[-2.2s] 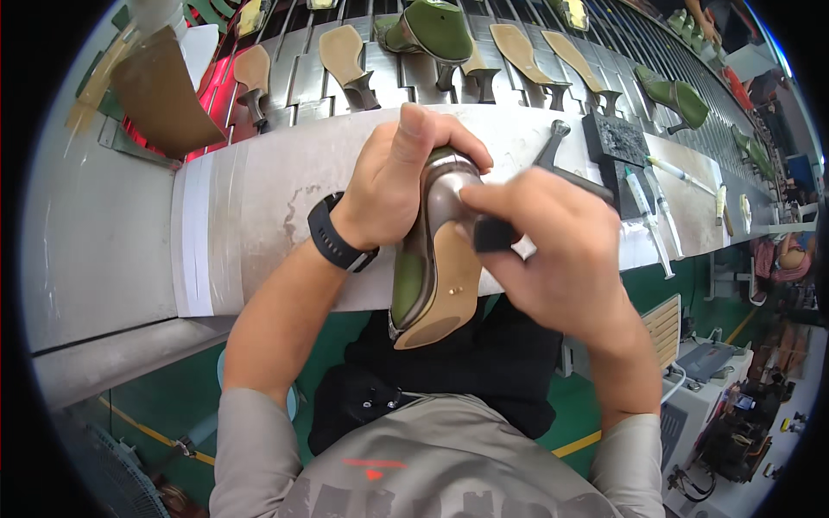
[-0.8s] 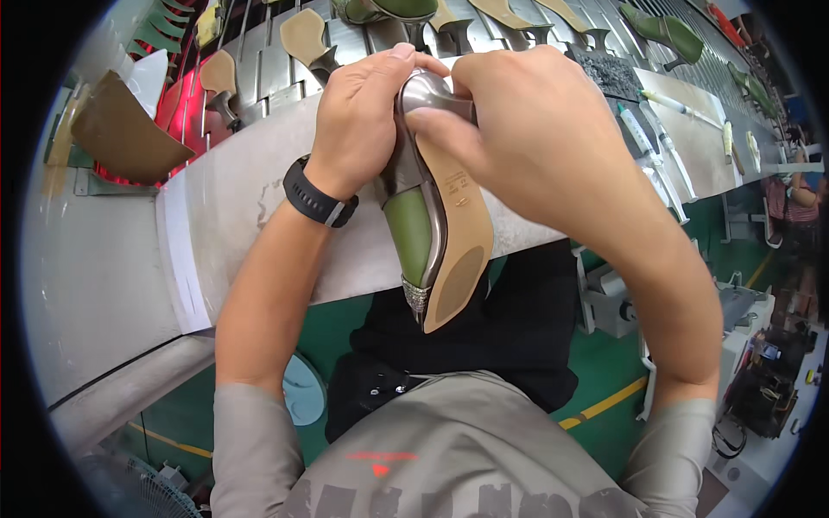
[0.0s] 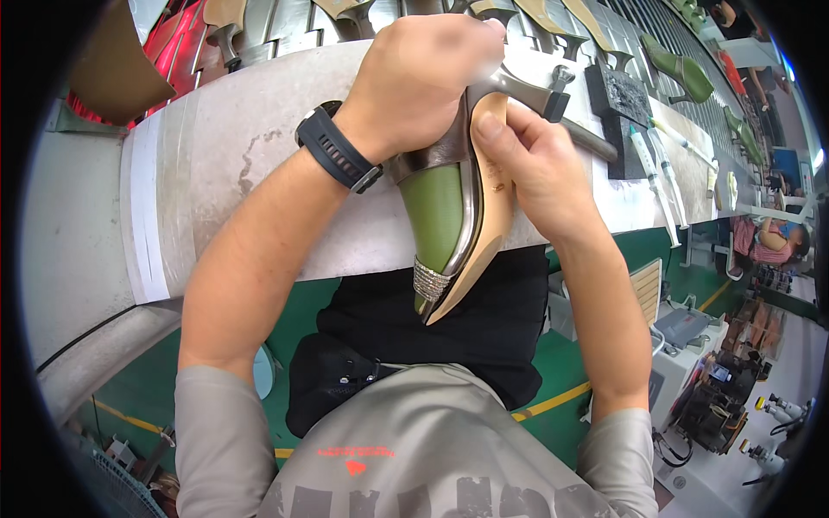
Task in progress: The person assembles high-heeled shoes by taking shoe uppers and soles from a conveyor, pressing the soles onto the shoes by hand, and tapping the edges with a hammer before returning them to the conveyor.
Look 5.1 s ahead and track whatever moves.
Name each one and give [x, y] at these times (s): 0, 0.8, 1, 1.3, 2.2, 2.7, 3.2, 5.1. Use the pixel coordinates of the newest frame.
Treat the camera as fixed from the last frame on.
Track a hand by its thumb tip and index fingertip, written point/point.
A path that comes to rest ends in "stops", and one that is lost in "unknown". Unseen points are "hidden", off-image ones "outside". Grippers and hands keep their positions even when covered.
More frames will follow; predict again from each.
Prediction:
high-heeled shoe on green last: [460, 188] [456, 174] [385, 140] [391, 197] [402, 190] [410, 185] [410, 175] [466, 156]
cobbler's hammer: [580, 129] [580, 129] [580, 129] [580, 129] [580, 129] [580, 129] [580, 129] [571, 198]
left hand: [497, 25]/[497, 58] [462, 76]/[446, 28] [366, 167]/[309, 92] [389, 254]/[355, 157] [382, 231]/[386, 180] [391, 226]/[414, 174] [391, 228]/[419, 177] [477, 179]/[495, 74]
right hand: [471, 119]/[471, 122] [447, 113]/[456, 95] [425, 153]/[464, 90] [402, 220]/[408, 131] [424, 227]/[423, 147] [425, 220]/[426, 147] [431, 220]/[431, 149] [540, 171]/[547, 143]

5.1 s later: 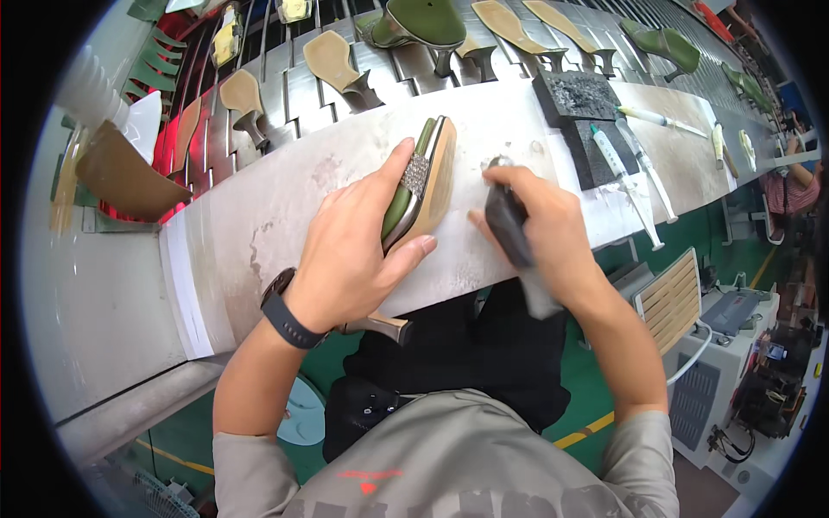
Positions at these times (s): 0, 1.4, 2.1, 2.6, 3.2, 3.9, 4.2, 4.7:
high-heeled shoe on green last: [402, 220] [402, 219] [385, 230] [394, 217] [395, 247] [352, 304] [356, 269] [358, 263]
cobbler's hammer: [513, 233] [434, 336] [436, 340] [522, 253] [546, 497] [496, 435] [497, 359] [461, 360]
left hand: [422, 236]/[407, 135] [409, 255]/[404, 138] [382, 237]/[382, 179] [418, 226]/[389, 154] [494, 279]/[411, 120] [441, 365]/[340, 336] [414, 321]/[366, 306] [395, 327]/[379, 321]
right hand: [492, 208]/[491, 178] [395, 314]/[403, 278] [401, 335]/[396, 291] [469, 233]/[467, 216] outside/[523, 438] [452, 427]/[445, 389] [468, 350]/[462, 323] [475, 361]/[456, 325]

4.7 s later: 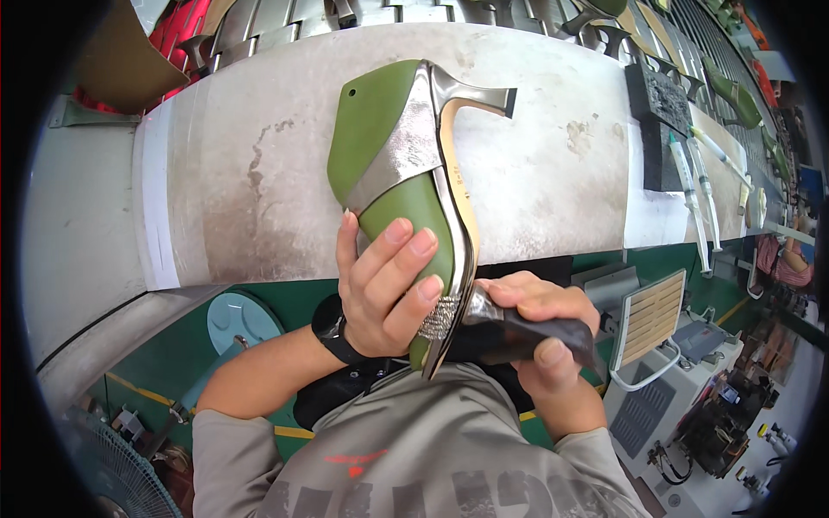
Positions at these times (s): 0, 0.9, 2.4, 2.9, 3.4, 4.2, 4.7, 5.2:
high-heeled shoe on green last: [412, 194] [414, 197] [423, 190] [420, 189] [420, 189] [417, 190] [317, 154] outside
cobbler's hammer: [525, 337] [510, 446] [569, 180] [570, 155] [567, 322] [658, 323] [578, 139] [578, 139]
left hand: [437, 282]/[434, 275] [435, 272]/[430, 259] [455, 299]/[458, 288] [456, 279]/[455, 268] [465, 279]/[445, 258] [468, 278]/[442, 258] [200, 294]/[233, 150] [387, 239]/[366, 169]
right hand: [543, 342]/[525, 296] [455, 430]/[458, 405] [611, 130]/[577, 120] [568, 71]/[554, 99] [632, 302]/[592, 293] [752, 350]/[720, 303] [549, 203]/[563, 142] outside

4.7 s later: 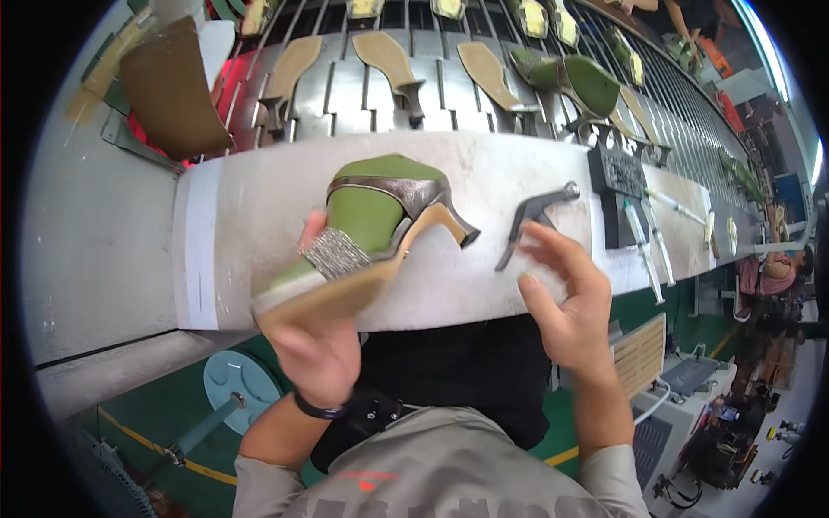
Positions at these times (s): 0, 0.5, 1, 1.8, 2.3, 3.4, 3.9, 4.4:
high-heeled shoe on green last: [363, 240] [381, 47] [405, 62] stops
shoe upper on green last: [627, 58] [627, 58] [627, 58] [627, 58] [639, 57] [312, 227] [334, 142] [341, 151]
tan sole with heel: [640, 119] [640, 119] [640, 119] [640, 77] [629, 70] [459, 230] [466, 198] [467, 190]
left hand: [268, 331]/[289, 224] [402, 303]/[386, 249] [402, 296]/[399, 264] [409, 289]/[390, 235] [432, 272]/[416, 217] [348, 268]/[306, 200] [313, 117]/[335, 96] [307, 112]/[342, 94]
right hand: [525, 273]/[533, 226] [414, 54]/[422, 43] [565, 62]/[573, 62] [653, 87]/[660, 82] [640, 81]/[656, 62] [437, 218]/[404, 225] [531, 175]/[493, 175] [458, 231]/[459, 244]

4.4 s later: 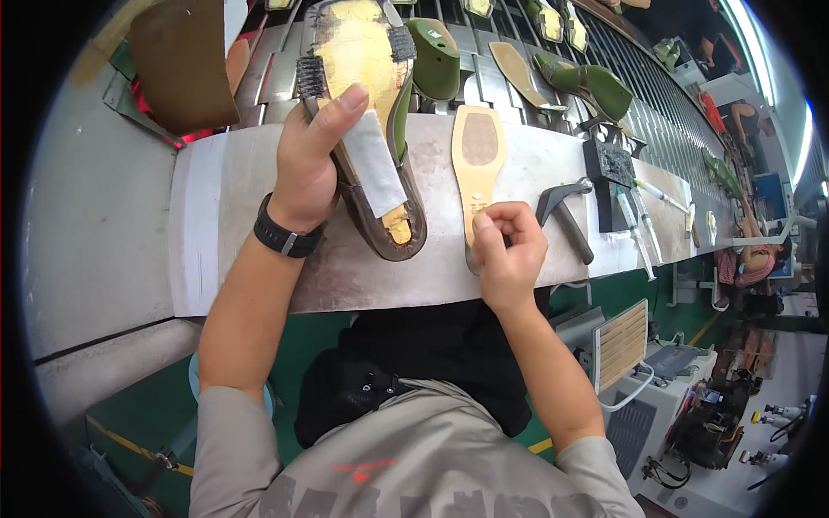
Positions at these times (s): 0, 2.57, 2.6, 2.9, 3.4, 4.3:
shoe upper on green last: [365, 129] [494, 309] [491, 304] [469, 296] [477, 250] [511, 271]
tan sole with heel: [479, 175] [485, 350] [486, 347] [507, 320] [545, 240] [489, 339]
left hand: [351, 84]/[377, 73] [524, 367]/[540, 208] [522, 368]/[545, 210] [543, 362]/[570, 197] [541, 68]/[576, 83] [447, 295]/[481, 224]
right hand: [473, 213]/[472, 226] [456, 374]/[433, 375] [459, 375]/[434, 374] [484, 358]/[445, 347] [570, 237]/[496, 228] [509, 350]/[481, 354]

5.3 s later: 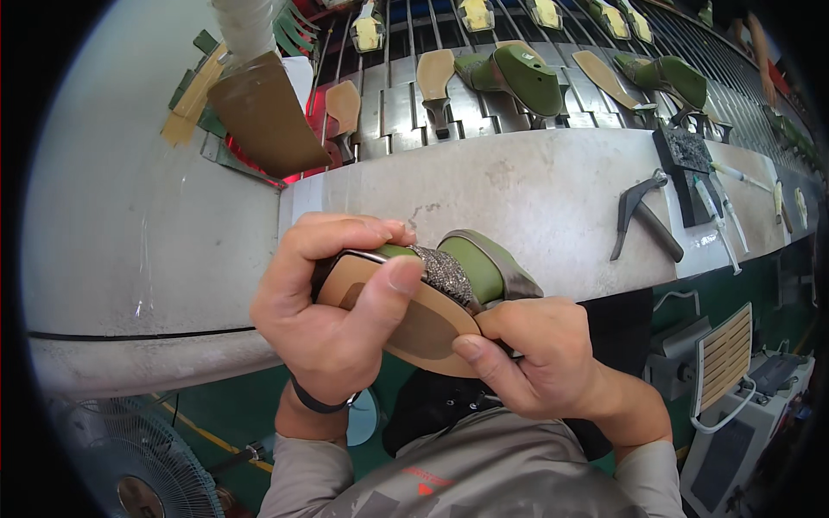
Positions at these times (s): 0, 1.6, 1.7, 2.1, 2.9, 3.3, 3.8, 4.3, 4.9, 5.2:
shoe upper on green last: [453, 275] [574, 253] [564, 261] [516, 258] [505, 243] [501, 242] [508, 251] [523, 257] stops
tan sole with heel: [408, 321] [578, 222] [573, 235] [543, 272] [531, 256] [524, 256] [538, 262] [557, 262] stops
left hand: [394, 256]/[383, 231] [449, 147]/[507, 165] [447, 165]/[501, 179] [515, 129]/[555, 182] [480, 134]/[551, 182] [486, 144]/[546, 184] [527, 141]/[539, 154] [552, 130]/[565, 156] [548, 130]/[559, 154] [547, 137]/[558, 148]
right hand: [456, 340]/[476, 335] [676, 215]/[659, 190] [669, 241]/[653, 213] [566, 251]/[565, 194] [559, 238]/[550, 200] [551, 234]/[542, 196] [551, 173]/[560, 189] [547, 190]/[575, 181] [534, 206]/[543, 201] [539, 220]/[536, 223]

